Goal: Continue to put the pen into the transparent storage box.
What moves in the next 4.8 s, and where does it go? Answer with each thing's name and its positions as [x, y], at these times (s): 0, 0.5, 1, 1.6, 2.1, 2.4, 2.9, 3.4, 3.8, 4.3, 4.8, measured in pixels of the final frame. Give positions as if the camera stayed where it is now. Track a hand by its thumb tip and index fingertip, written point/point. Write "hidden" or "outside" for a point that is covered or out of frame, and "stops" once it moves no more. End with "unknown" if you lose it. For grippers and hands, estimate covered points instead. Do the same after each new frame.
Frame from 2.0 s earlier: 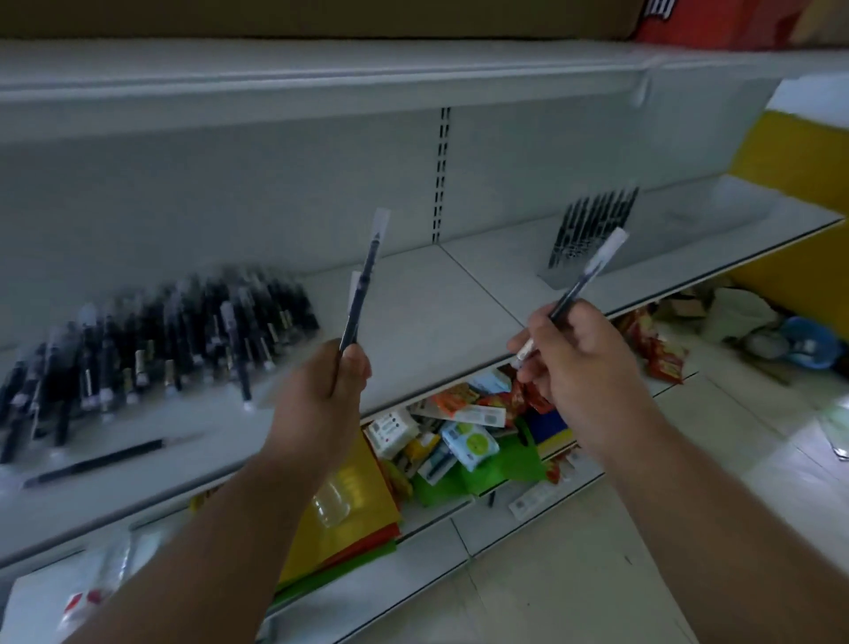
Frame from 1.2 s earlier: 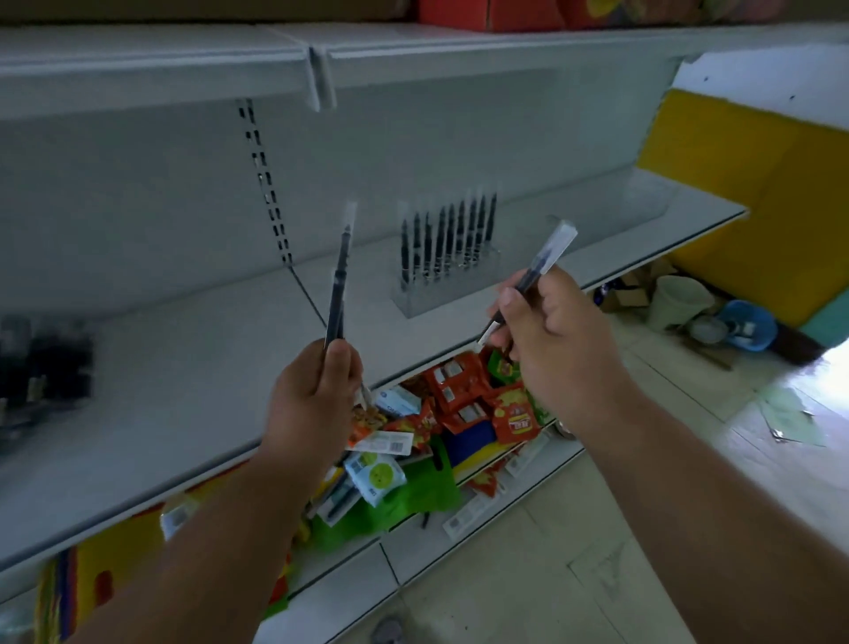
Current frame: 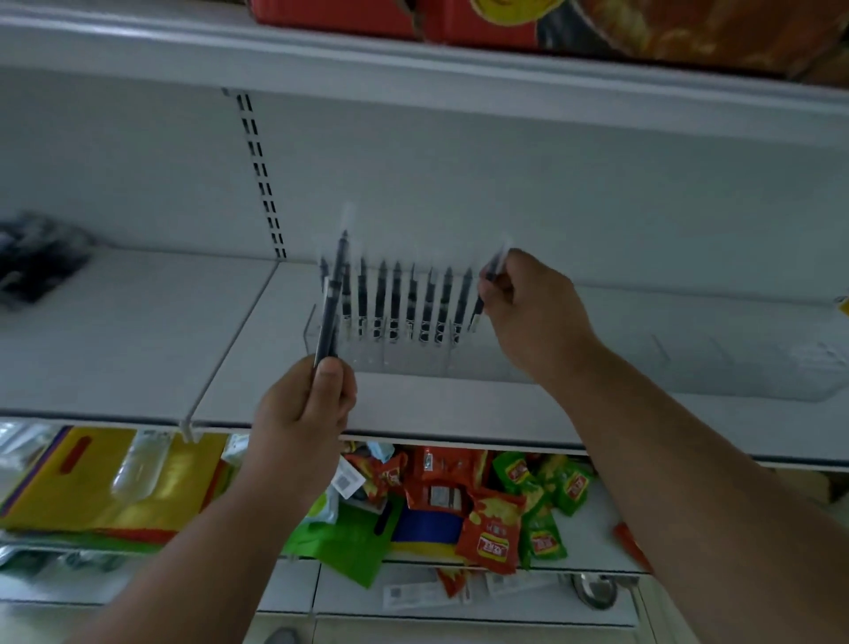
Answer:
black pen with clear cap: [340, 272] [447, 322] [526, 281] [493, 310] [497, 304] [497, 304] [497, 304] [497, 304] [497, 304] hidden hidden
black pen with clear cap: [326, 332] [419, 361] [423, 350] [419, 337] [525, 314] [535, 277] [511, 309] [514, 303] [514, 303] hidden hidden
left hand: [331, 362]/[345, 405] [416, 375]/[409, 413] [422, 373]/[418, 404] [414, 364]/[408, 396] [451, 332]/[449, 339] [450, 358]/[444, 334] [445, 356]/[446, 332] [442, 350]/[441, 330] [229, 411]/[238, 396] outside outside
right hand: [485, 277]/[493, 287] [457, 276]/[475, 311] [533, 254]/[539, 278] [500, 274]/[507, 297] [564, 258]/[561, 278] [550, 238]/[554, 247] [511, 278]/[522, 289] [504, 317]/[516, 298] [263, 340]/[279, 299] outside outside

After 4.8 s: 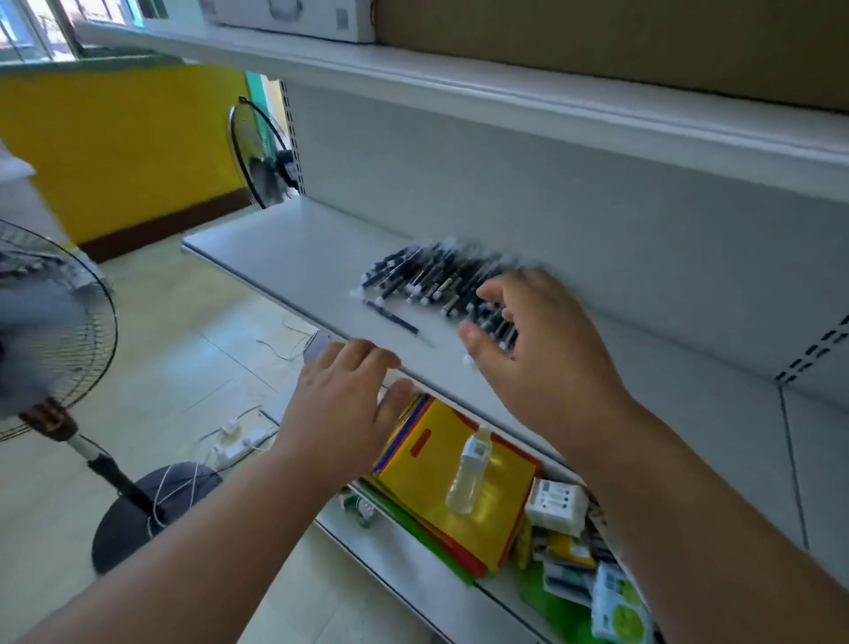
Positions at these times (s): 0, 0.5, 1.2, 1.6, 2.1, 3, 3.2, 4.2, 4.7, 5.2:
black pen with clear cap: [394, 319] [394, 319] [394, 319] [394, 319] [394, 319] [385, 304] [420, 271] outside hidden outside
black pen with clear cap: hidden hidden hidden hidden hidden [342, 201] [351, 217] outside outside outside
black pen with clear cap: hidden hidden hidden hidden hidden [329, 201] [339, 216] outside outside outside
left hand: [407, 376]/[399, 367] [370, 281]/[368, 275] [392, 257]/[383, 258] [391, 258]/[369, 263] [379, 259]/[365, 263] [321, 232]/[332, 218] [331, 236]/[341, 237] outside outside outside
right hand: [461, 322]/[475, 290] [416, 271]/[432, 253] [397, 241]/[418, 233] [393, 232]/[413, 227] [392, 242]/[411, 234] [377, 299]/[381, 301] [399, 272]/[406, 269] unknown

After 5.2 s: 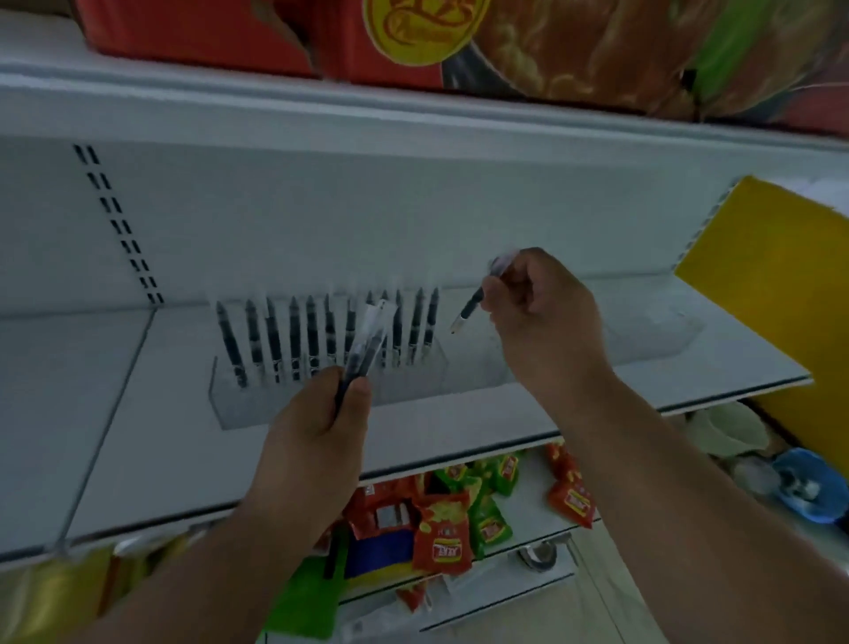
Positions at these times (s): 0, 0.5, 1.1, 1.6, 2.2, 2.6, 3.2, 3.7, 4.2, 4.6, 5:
black pen with clear cap: [479, 295] [452, 319] [449, 319] [449, 319] [449, 319] [449, 319] [449, 319] [449, 319] [449, 319] [449, 319] hidden
black pen with clear cap: [370, 349] [395, 360] [470, 333] [485, 298] [469, 321] [469, 321] [469, 321] [469, 321] [469, 321] [469, 321] hidden
black pen with clear cap: [354, 356] [385, 367] [409, 362] [406, 365] [424, 361] [489, 320] [495, 316] [483, 321] [483, 318] [483, 318] hidden
left hand: [357, 377]/[351, 425] [389, 392]/[406, 416] [416, 379]/[438, 399] [407, 383]/[434, 400] [426, 381]/[452, 399] [453, 365]/[444, 370] [437, 397]/[426, 360] [433, 403]/[428, 360] [419, 388]/[417, 357] [249, 503]/[237, 469] outside
right hand: [491, 278]/[491, 285] [451, 304]/[454, 304] [509, 277]/[506, 293] [497, 255]/[497, 262] [478, 294]/[494, 308] [533, 268]/[524, 280] [500, 272]/[501, 276] [486, 296]/[492, 298] [496, 317]/[500, 299] [296, 406]/[299, 363] outside

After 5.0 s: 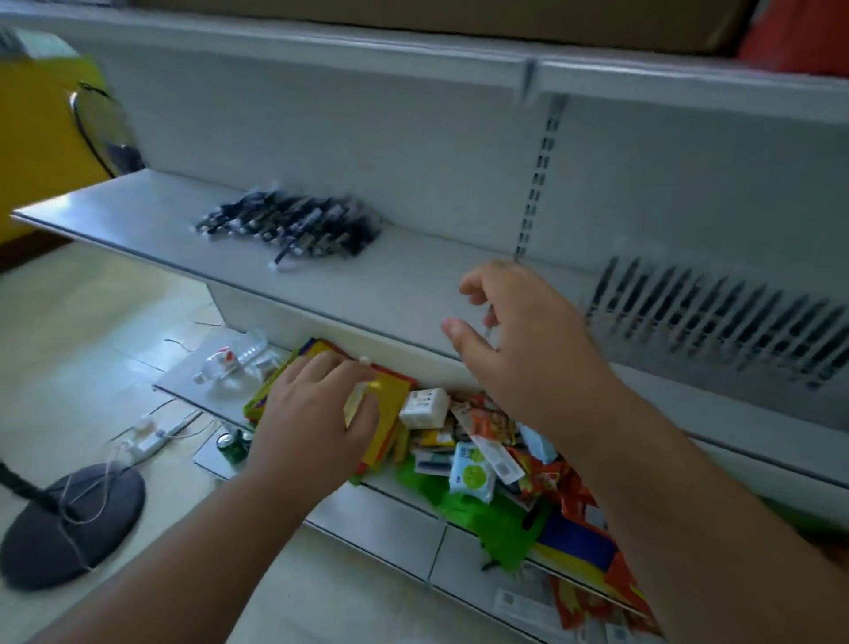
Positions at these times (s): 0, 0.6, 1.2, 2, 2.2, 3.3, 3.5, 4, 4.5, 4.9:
black pen with clear cap: hidden hidden hidden hidden hidden [289, 226] [294, 219] [257, 169] [440, 292] [674, 361]
black pen with clear cap: hidden hidden hidden hidden hidden [210, 186] [208, 187] [237, 204] [376, 280] [541, 324]
black pen with clear cap: hidden hidden hidden hidden hidden [212, 170] [210, 173] [239, 188] [381, 257] [552, 297]
left hand: [368, 393]/[370, 379] [225, 307]/[239, 301] [201, 232]/[211, 227] [219, 205]/[216, 208] [215, 212]/[200, 211] [199, 207]/[201, 207] [200, 209]/[191, 210] [228, 219]/[223, 229] [365, 292]/[364, 311] [522, 332]/[516, 355]
right hand: [443, 318]/[455, 287] [235, 223]/[252, 213] [214, 185]/[230, 178] [183, 167]/[203, 167] [189, 167]/[203, 165] [272, 241]/[285, 238] [278, 237]/[294, 228] [237, 174]/[247, 188] [423, 280]/[431, 280] [662, 349]/[672, 340]

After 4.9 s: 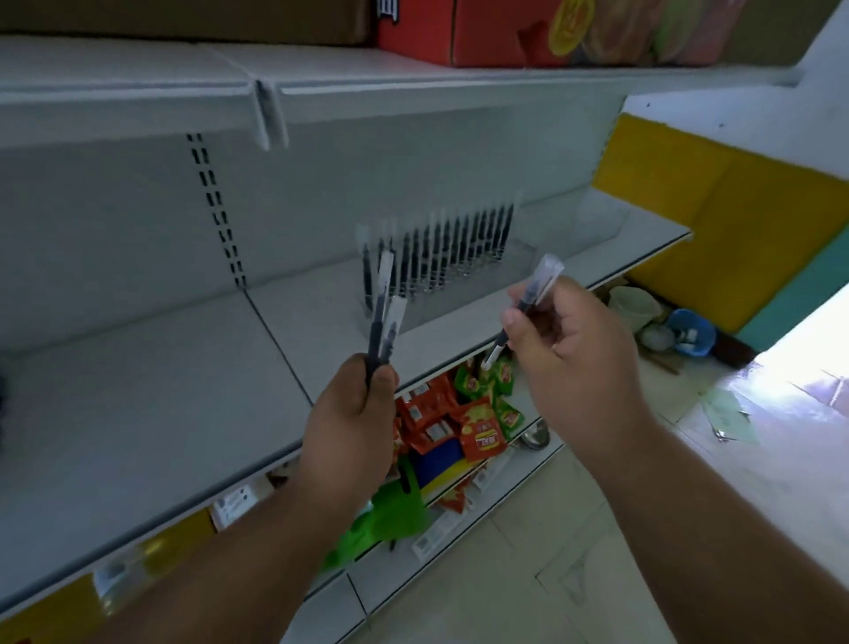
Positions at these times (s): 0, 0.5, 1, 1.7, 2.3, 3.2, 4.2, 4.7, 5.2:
black pen with clear cap: [521, 311] [569, 209] [525, 219] [516, 224] stops
black pen with clear cap: [387, 345] [471, 274] [507, 269] [508, 261] [433, 274] [380, 278] [389, 269] stops
black pen with clear cap: [378, 316] [462, 251] [494, 251] [497, 244] [380, 278] [307, 324] [421, 233] [393, 269] [405, 266]
left hand: [378, 365]/[389, 388] [471, 292]/[491, 305] [525, 283]/[522, 295] [515, 282]/[531, 283] [408, 316]/[432, 317] [325, 369]/[347, 374] [404, 336]/[382, 304] [392, 347]/[387, 309] [396, 345]/[383, 306]
right hand: [513, 308]/[510, 297] [576, 193]/[576, 204] [527, 203]/[535, 213] [543, 229]/[541, 237] [436, 250]/[442, 263] [375, 270]/[397, 278] [419, 206]/[424, 219] [386, 255]/[403, 267] [404, 258]/[414, 249]

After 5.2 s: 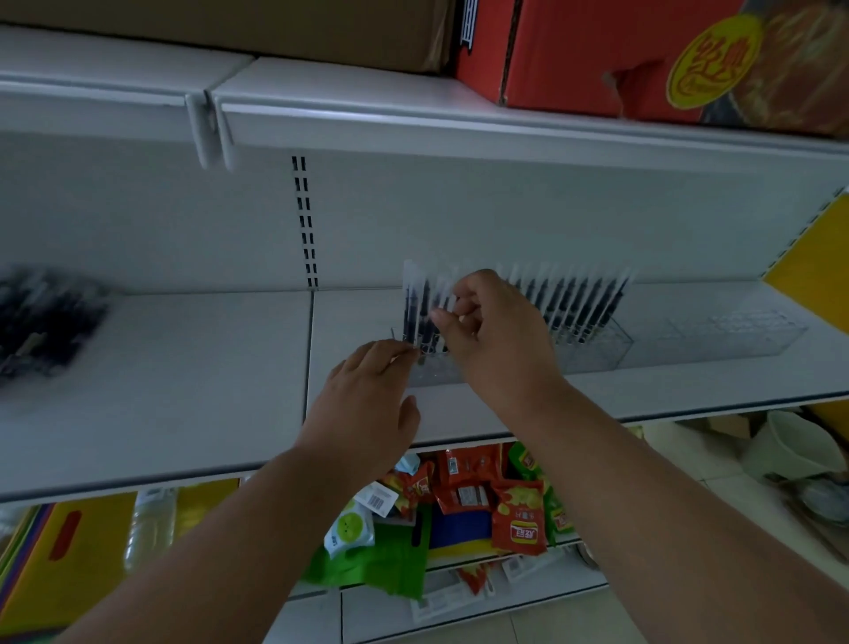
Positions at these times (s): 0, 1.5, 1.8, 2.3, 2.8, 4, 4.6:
left hand: [406, 399]/[410, 352] outside outside outside outside outside outside
right hand: [436, 310]/[453, 302] outside outside outside outside outside outside

